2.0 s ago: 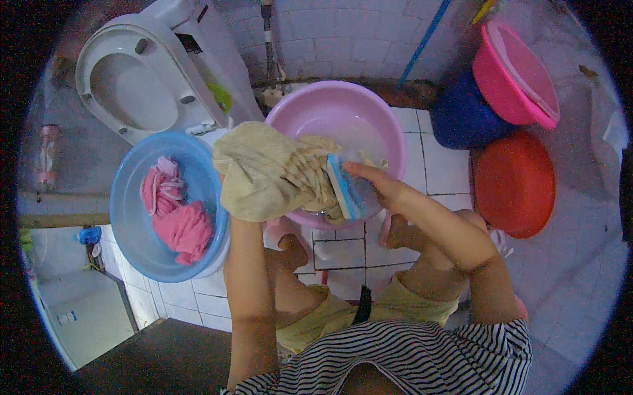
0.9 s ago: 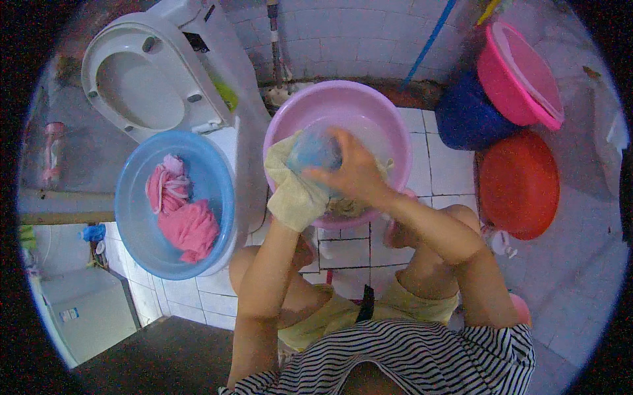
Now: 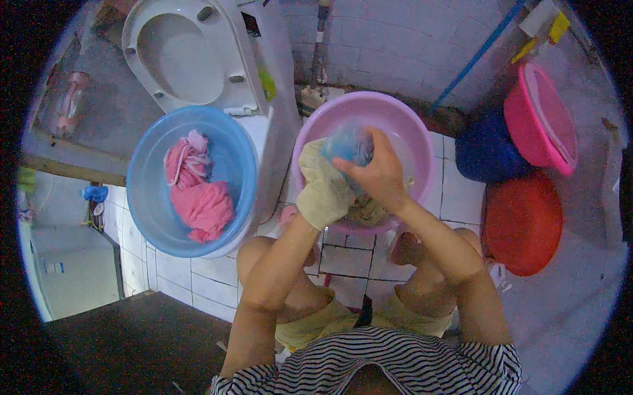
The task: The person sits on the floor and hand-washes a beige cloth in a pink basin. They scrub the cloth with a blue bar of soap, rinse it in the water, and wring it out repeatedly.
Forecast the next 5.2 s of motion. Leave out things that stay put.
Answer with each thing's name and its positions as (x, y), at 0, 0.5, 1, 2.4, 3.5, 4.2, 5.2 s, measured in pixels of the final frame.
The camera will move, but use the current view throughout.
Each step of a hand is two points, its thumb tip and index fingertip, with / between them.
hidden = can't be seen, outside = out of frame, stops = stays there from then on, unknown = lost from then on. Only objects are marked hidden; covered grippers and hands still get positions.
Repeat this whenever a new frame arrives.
beige cloth: (332, 192) (332, 178) (332, 176) (352, 187) (329, 180) (341, 192) (340, 202)
blue soap holder with rollers: (349, 149) (382, 136) (373, 140) (386, 128) (355, 155) (354, 142) (348, 157)
left hand: (361, 184)/(358, 167) (355, 161)/(356, 151) (331, 149)/(330, 146) (335, 155)/(355, 154) (326, 144)/(332, 131) (358, 177)/(349, 149) (350, 176)/(355, 155)
right hand: (343, 163)/(372, 130) (395, 116)/(378, 120) (398, 117)/(376, 120) (413, 108)/(383, 107) (353, 160)/(370, 132) (347, 152)/(375, 120) (346, 162)/(375, 127)

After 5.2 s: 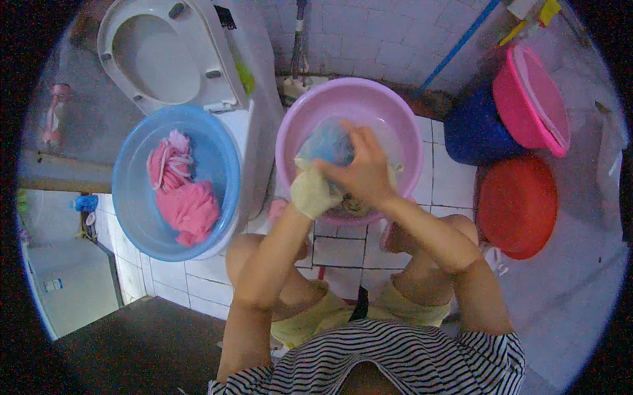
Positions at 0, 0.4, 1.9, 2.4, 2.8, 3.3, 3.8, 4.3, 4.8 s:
beige cloth: (324, 194) (337, 173) (335, 173) (334, 172) (335, 171) (340, 172) (342, 174) (355, 165) (354, 162)
blue soap holder with rollers: (327, 146) (373, 120) (276, 122) (207, 158) (210, 155) (205, 155) stops
left hand: (333, 165)/(336, 143) (321, 150)/(341, 134) (285, 131)/(274, 114) (199, 142)/(203, 141) (202, 145)/(205, 144) (329, 174)/(319, 170) (321, 146)/(316, 138) (343, 170)/(329, 133) (337, 144)/(334, 121)
right hand: (328, 152)/(355, 113) (373, 101)/(372, 98) (355, 135)/(348, 134) (356, 141)/(352, 137) (355, 143)/(352, 139) (359, 149)/(351, 132) (347, 147)/(337, 140) (368, 119)/(353, 126) (378, 109)/(359, 115)

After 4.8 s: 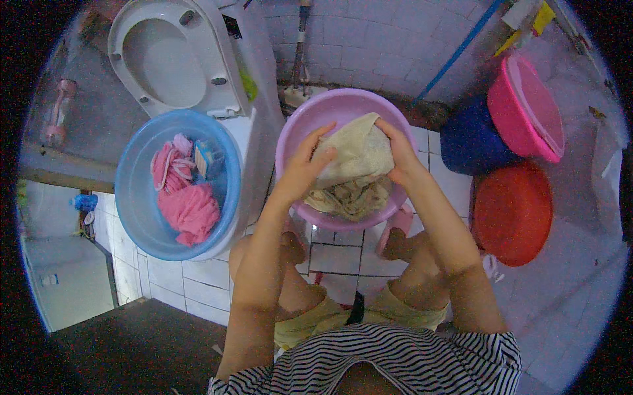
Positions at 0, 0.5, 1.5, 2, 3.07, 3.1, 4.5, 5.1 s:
beige cloth: (352, 170) (353, 168) (353, 175) (320, 176) (328, 171) (330, 173) (333, 174) (338, 177)
left hand: (336, 152)/(334, 130) (344, 165)/(343, 135) (348, 140)/(351, 139) (333, 154)/(351, 153) (342, 150)/(356, 149) (346, 149)/(358, 150) (349, 149)/(367, 150) (344, 146)/(359, 147)
right hand: (376, 119)/(358, 125) (380, 113)/(363, 118) (383, 119)/(371, 121) (332, 170)/(338, 175) (342, 144)/(345, 148) (348, 138)/(352, 144) (352, 133)/(352, 144) (345, 134)/(350, 142)

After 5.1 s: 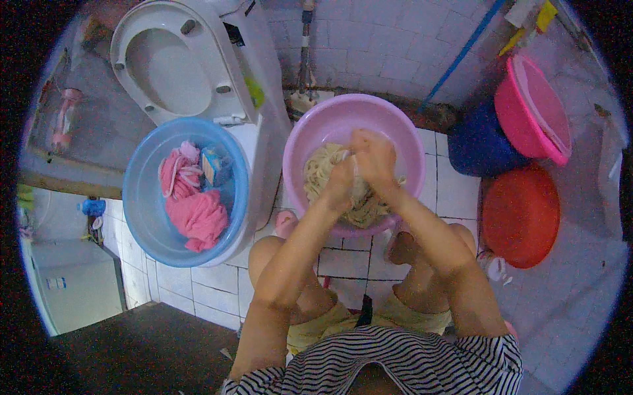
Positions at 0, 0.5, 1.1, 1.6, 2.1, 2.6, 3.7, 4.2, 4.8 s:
beige cloth: (344, 183) (356, 182) (365, 174) (354, 177) (364, 175) (371, 166) (384, 156) (372, 161) (375, 157)
left hand: (350, 152)/(365, 153) (349, 140)/(357, 145) (356, 167)/(353, 160) (336, 140)/(338, 139) (359, 177)/(353, 158) (352, 154)/(352, 157) (354, 161)/(355, 156) (331, 156)/(329, 154) (317, 143)/(333, 127)
right hand: (351, 140)/(356, 147) (364, 124)/(363, 140) (384, 109)/(379, 108) (361, 138)/(356, 124) (376, 118)/(373, 124) (413, 100)/(404, 98) (431, 127)/(414, 95) (419, 121)/(406, 104) (421, 114)/(408, 100)

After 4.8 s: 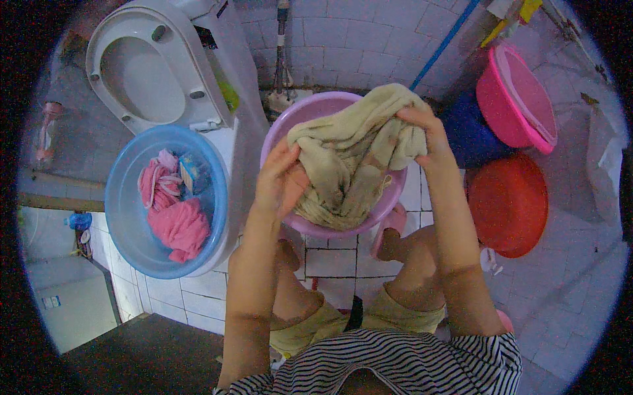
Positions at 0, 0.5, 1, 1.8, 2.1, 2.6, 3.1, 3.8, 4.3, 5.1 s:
beige cloth: (354, 156) (341, 185) (341, 174) (337, 187) (329, 187) (334, 185) (338, 183) (340, 187) (340, 184) (338, 167)
left hand: (293, 145)/(309, 127) (326, 174)/(323, 151) (302, 141)/(323, 139) (331, 153)/(347, 151) (336, 153)/(352, 151) (324, 150)/(340, 152) (334, 159)/(338, 159) (329, 156)/(339, 155) (321, 155)/(331, 155) (303, 140)/(307, 141)
right hand: (401, 109)/(386, 95) (329, 162)/(327, 156) (357, 108)/(351, 107) (336, 130)/(338, 140) (341, 129)/(340, 139) (322, 144)/(325, 156) (335, 135)/(333, 140) (328, 147)/(329, 149) (325, 157)/(326, 158) (360, 105)/(353, 98)

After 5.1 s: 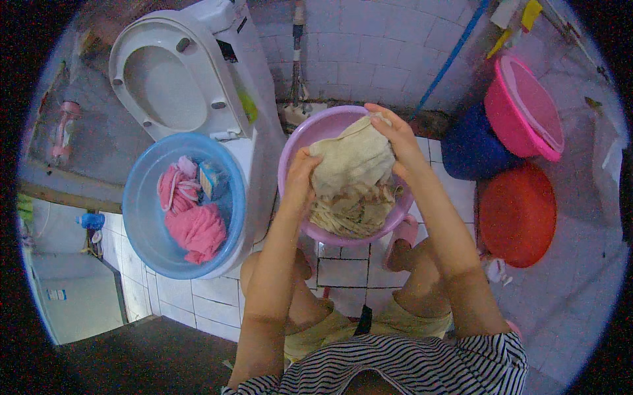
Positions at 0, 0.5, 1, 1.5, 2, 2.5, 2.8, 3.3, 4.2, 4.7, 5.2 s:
beige cloth: (352, 178) (349, 198) (350, 200) (356, 191) (349, 197) (345, 185) (349, 187) (344, 196) (352, 195) (337, 185) (331, 196)
left hand: (319, 152)/(323, 152) (337, 159)/(349, 162) (344, 166)/(350, 164) (335, 163)/(348, 166) (345, 165)/(353, 166) (297, 146)/(307, 150) (324, 155)/(331, 157) (340, 167)/(356, 163) (351, 166)/(357, 167) (290, 142)/(300, 140) (341, 174)/(354, 168)
right hand: (373, 119)/(366, 112) (337, 155)/(335, 159) (341, 159)/(341, 148) (335, 167)/(340, 165) (349, 145)/(349, 146) (362, 134)/(360, 128) (355, 135)/(351, 133) (341, 161)/(342, 159) (364, 126)/(355, 143) (345, 170)/(348, 156) (342, 165)/(342, 168)

